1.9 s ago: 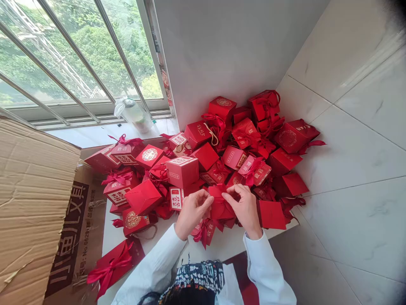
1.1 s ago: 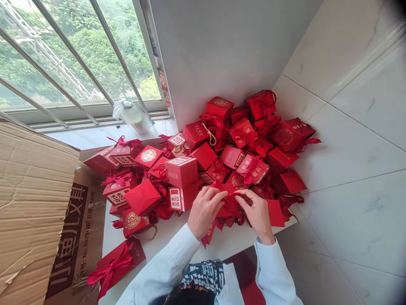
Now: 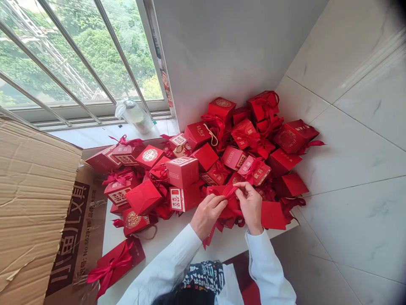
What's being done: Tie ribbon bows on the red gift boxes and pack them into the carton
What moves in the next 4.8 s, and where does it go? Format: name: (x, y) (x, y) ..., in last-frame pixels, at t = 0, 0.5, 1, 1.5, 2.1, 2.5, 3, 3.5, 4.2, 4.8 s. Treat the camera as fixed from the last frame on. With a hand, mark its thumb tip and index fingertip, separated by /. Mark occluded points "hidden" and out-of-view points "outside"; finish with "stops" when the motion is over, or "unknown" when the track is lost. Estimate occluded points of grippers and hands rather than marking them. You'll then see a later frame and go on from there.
red gift box with red ribbon bow: (227, 203) (228, 204) (226, 203) (226, 204) (222, 201) (221, 201) (220, 202) (220, 199) (223, 205) (217, 206)
left hand: (226, 207)/(229, 204) (226, 200)/(228, 200) (225, 204)/(228, 201) (226, 206)/(228, 204) (226, 205)/(226, 208) (226, 206)/(225, 209) (224, 205)/(224, 212) (225, 204)/(227, 206) (211, 212)/(213, 214) (211, 192)/(211, 189)
right hand: (237, 188)/(234, 188) (233, 203)/(234, 199) (233, 209)/(232, 209) (229, 192)/(229, 196) (219, 192)/(219, 196) (217, 189)/(218, 194) (213, 187)/(214, 193) (216, 183)/(215, 187) (231, 209)/(227, 207) (223, 201)/(222, 195)

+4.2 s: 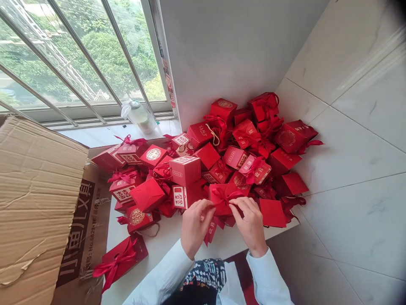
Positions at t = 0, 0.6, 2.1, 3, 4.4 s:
left hand: (213, 207)/(215, 210) (214, 188)/(213, 185) (207, 185)/(203, 185) (222, 223)/(214, 181) unknown
right hand: (232, 205)/(229, 203) (225, 197)/(224, 192) (229, 200)/(224, 192) (241, 210)/(233, 208) unknown

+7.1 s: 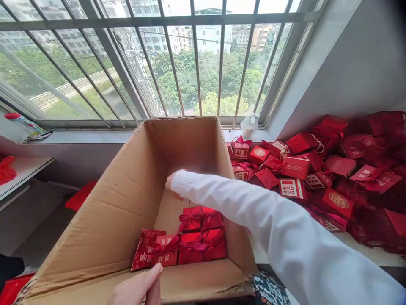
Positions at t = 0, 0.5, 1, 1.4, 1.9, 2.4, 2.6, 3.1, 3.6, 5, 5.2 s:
red gift box with gold emblem and pink bow: (338, 202) (338, 202) (337, 193) (339, 191) (347, 187) (356, 186) (378, 186) outside (405, 178) (313, 209) (297, 243)

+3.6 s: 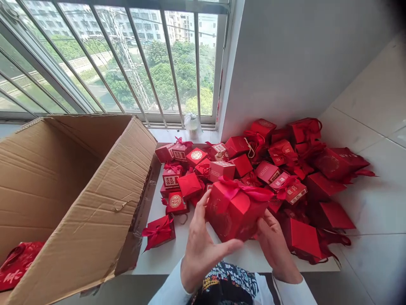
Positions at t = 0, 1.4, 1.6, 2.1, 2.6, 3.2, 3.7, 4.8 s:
red gift box with gold emblem and pink bow: (236, 212) (178, 236) (166, 272) (157, 261) (147, 243) (145, 249) stops
red gift box with crimson ribbon bow: (160, 231) (160, 231) (160, 231) (157, 233) (150, 219) stops
red gift box with pink ribbon bow: hidden (237, 207) (237, 207) (237, 207) (237, 207) (238, 202) (247, 199) (224, 229)
left hand: (241, 240)/(211, 192) (181, 251)/(162, 224) (162, 290)/(158, 256) (155, 281)/(150, 247) (142, 258)/(152, 231) (197, 228)/(206, 219) (220, 224)/(225, 211) (218, 251)/(208, 210)
right hand: (257, 218)/(250, 203) (198, 258)/(197, 234) (196, 267)/(185, 257) (168, 247)/(166, 228) (160, 229)/(161, 227) (235, 209)/(238, 198) (244, 204)/(253, 188) (233, 248)/(229, 205)

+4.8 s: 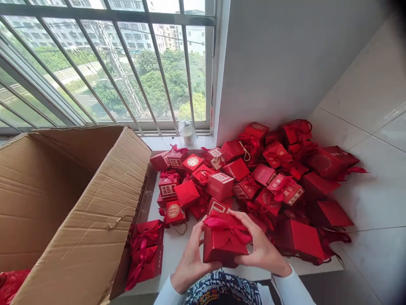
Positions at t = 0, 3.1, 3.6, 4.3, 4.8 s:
red gift box with pink ribbon bow: (226, 238) (160, 233) (154, 233) (146, 233) (146, 233)
red gift box with pink bow and rope handles: hidden hidden (206, 245) (210, 219) (228, 240)
right hand: (236, 259)/(229, 213) (161, 249)/(158, 216) unknown

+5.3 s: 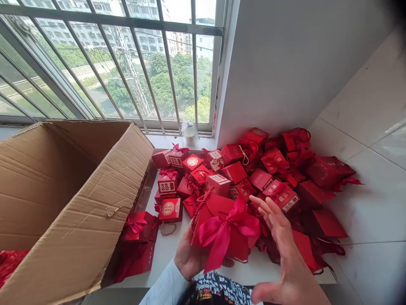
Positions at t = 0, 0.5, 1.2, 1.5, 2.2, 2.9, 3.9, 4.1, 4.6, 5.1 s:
red gift box with pink bow and rope handles: (225, 235) (230, 233) (239, 226) (239, 223) (230, 235) (232, 235) (228, 233) (229, 233) (231, 236) (233, 235)
right hand: (249, 291)/(265, 205) (236, 256)/(254, 210) (239, 246)/(259, 204) unknown

